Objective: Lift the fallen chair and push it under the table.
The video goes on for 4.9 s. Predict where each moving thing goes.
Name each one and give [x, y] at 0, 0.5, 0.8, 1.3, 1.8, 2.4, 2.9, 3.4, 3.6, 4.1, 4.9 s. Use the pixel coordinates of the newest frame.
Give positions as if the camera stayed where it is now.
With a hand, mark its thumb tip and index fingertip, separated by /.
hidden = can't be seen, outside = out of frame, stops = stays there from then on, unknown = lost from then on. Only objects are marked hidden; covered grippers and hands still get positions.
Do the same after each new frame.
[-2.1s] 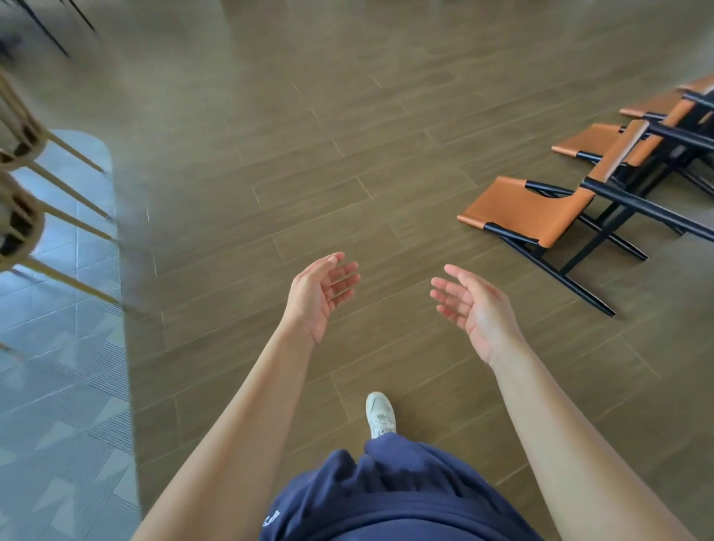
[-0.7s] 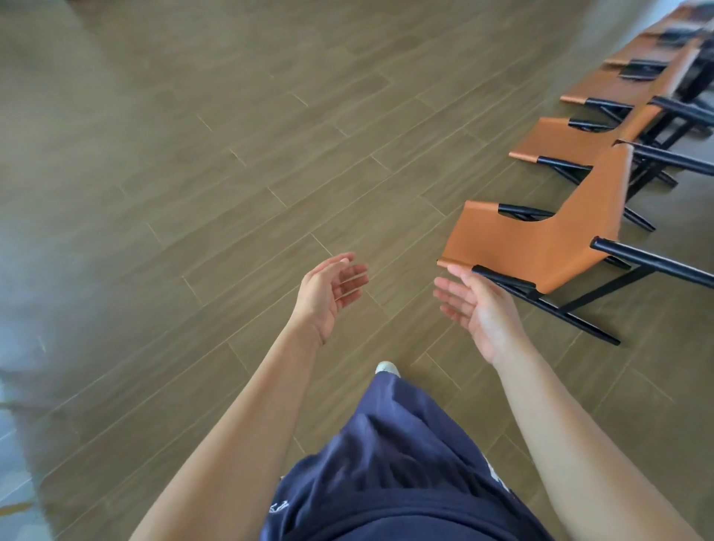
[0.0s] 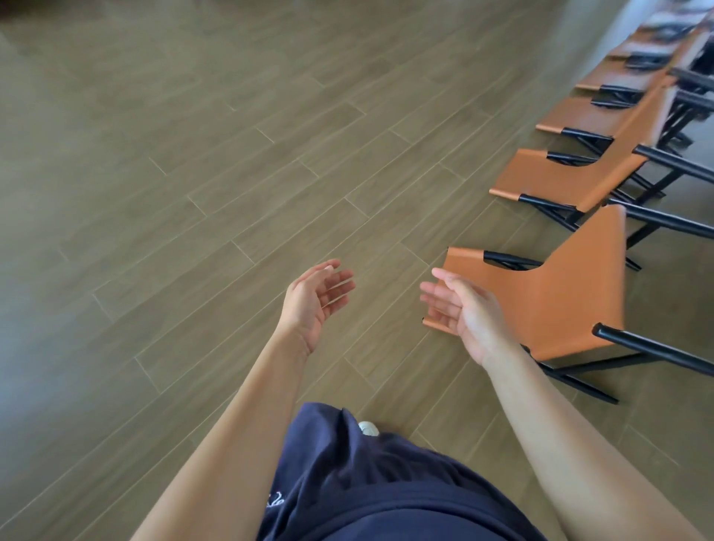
left hand: [330, 271]/[341, 263] [322, 163]/[333, 162] [332, 133]/[343, 135] [378, 86]/[388, 88] [407, 51]/[416, 52] [436, 52]/[443, 55] [489, 74]/[495, 82] [501, 123]/[504, 131] [497, 148]/[499, 156] [477, 222]/[478, 228] [459, 265]/[464, 269]
right hand: [442, 278]/[431, 272] [422, 193]/[414, 191] [419, 168]/[414, 166] [452, 114]/[448, 114] [458, 73]/[455, 70] [463, 84]/[462, 78] [503, 118]/[504, 111] [506, 162]/[511, 158] [499, 186]/[503, 184] [470, 252]/[472, 249] [458, 279]/[465, 279]

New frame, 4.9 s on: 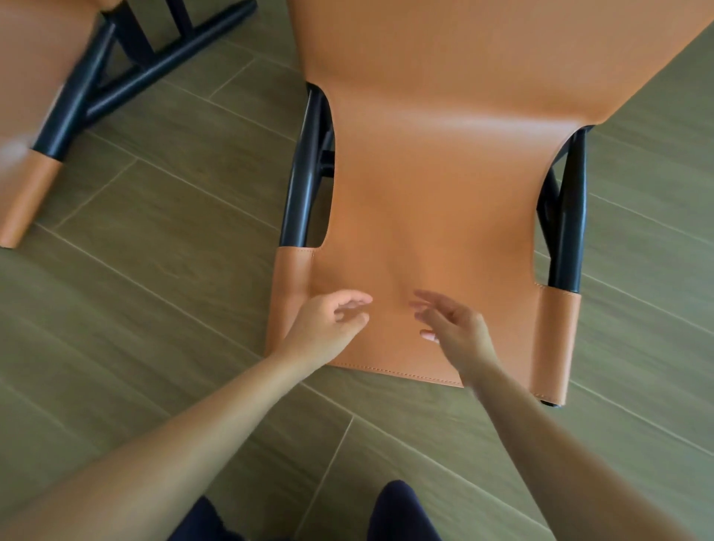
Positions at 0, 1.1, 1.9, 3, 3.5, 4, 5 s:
left hand: [369, 318]/[377, 298] [346, 364]/[384, 313] [333, 393]/[386, 311] unknown
right hand: [417, 314]/[408, 293] [421, 372]/[403, 314] [460, 401]/[427, 319] unknown

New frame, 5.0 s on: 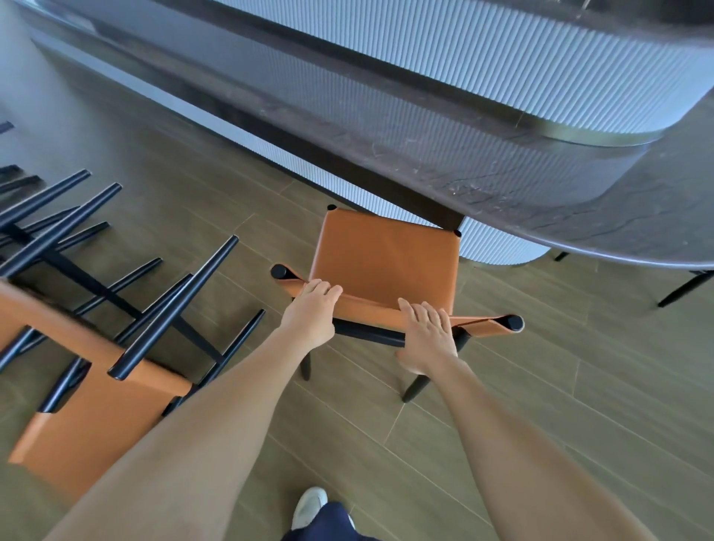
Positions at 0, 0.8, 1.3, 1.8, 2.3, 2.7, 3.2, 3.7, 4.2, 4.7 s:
left hand: [322, 313]/[339, 280] [323, 305]/[340, 263] [319, 295]/[339, 264] [318, 280]/[329, 276] [353, 263]/[341, 269] [353, 267]/[348, 268] [354, 253]/[354, 252] [368, 202]/[367, 206] [372, 186]/[369, 187] [368, 191]/[369, 186]
right hand: [405, 341]/[403, 292] [408, 318]/[404, 274] [413, 324]/[409, 279] [409, 307]/[419, 295] [428, 281]/[431, 285] [440, 289]/[440, 291] [444, 273]/[446, 271] [451, 226]/[452, 223] [454, 210]/[452, 203] [451, 215]/[453, 208]

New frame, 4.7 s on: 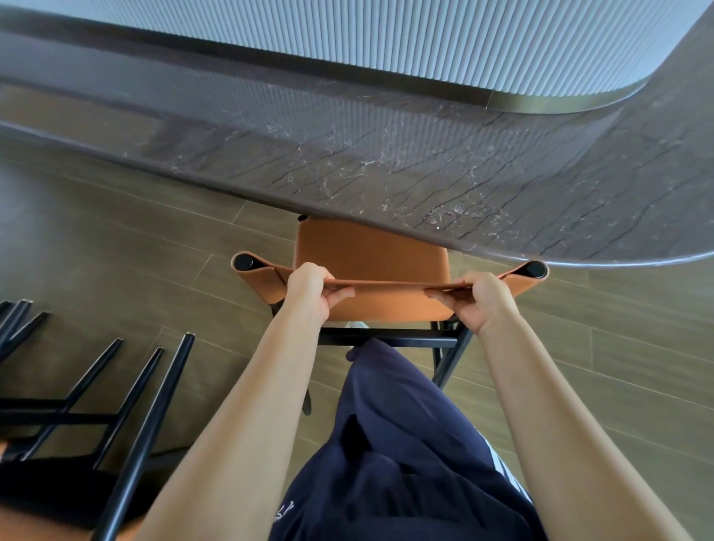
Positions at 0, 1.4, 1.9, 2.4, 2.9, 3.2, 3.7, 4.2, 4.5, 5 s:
left hand: [336, 282]/[337, 276] [375, 241]/[374, 228] [376, 239]/[375, 230] [374, 233]/[370, 235] [358, 272]/[356, 261] [326, 353]/[320, 331] outside outside outside unknown
right hand: [450, 289]/[451, 278] [464, 269]/[472, 262] [465, 270]/[469, 267] [466, 263]/[464, 271] [457, 278]/[444, 277] [422, 316]/[409, 307] [298, 494]/[277, 472] outside outside outside

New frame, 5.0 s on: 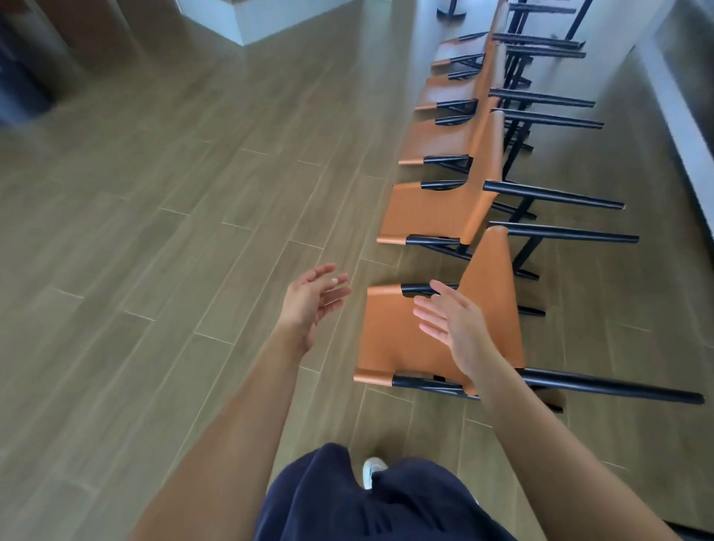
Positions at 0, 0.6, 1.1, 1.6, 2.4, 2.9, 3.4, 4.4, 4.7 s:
left hand: [334, 282]/[336, 267] [281, 197]/[290, 187] [313, 150]/[322, 144] [366, 126]/[375, 129] [394, 171]/[405, 178] [400, 240]/[405, 245] [391, 288]/[396, 290] [372, 315]/[387, 317] [367, 313]/[382, 316]
right hand: [431, 300]/[430, 284] [351, 244]/[360, 235] [378, 200]/[379, 195] [407, 186]/[409, 179] [396, 220]/[404, 217] [386, 278]/[394, 276] [391, 318]/[396, 314] [368, 327]/[387, 325] [361, 337]/[379, 329]

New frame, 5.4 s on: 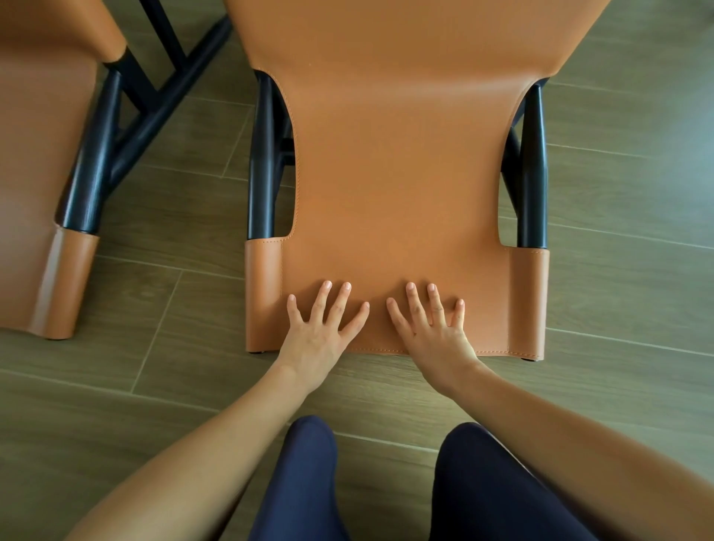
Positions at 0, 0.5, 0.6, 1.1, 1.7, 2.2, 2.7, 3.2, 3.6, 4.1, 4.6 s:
orange leather chair with black legs: [399, 100] [400, 95] [400, 87] [416, 22] outside hidden hidden hidden outside outside outside
left hand: [322, 346]/[361, 297] [314, 340]/[362, 297] [309, 336]/[361, 292] [259, 387]/[370, 304] unknown
right hand: [424, 350]/[397, 293] [438, 343]/[400, 295] [440, 340]/[401, 291] [541, 390]/[437, 307] unknown

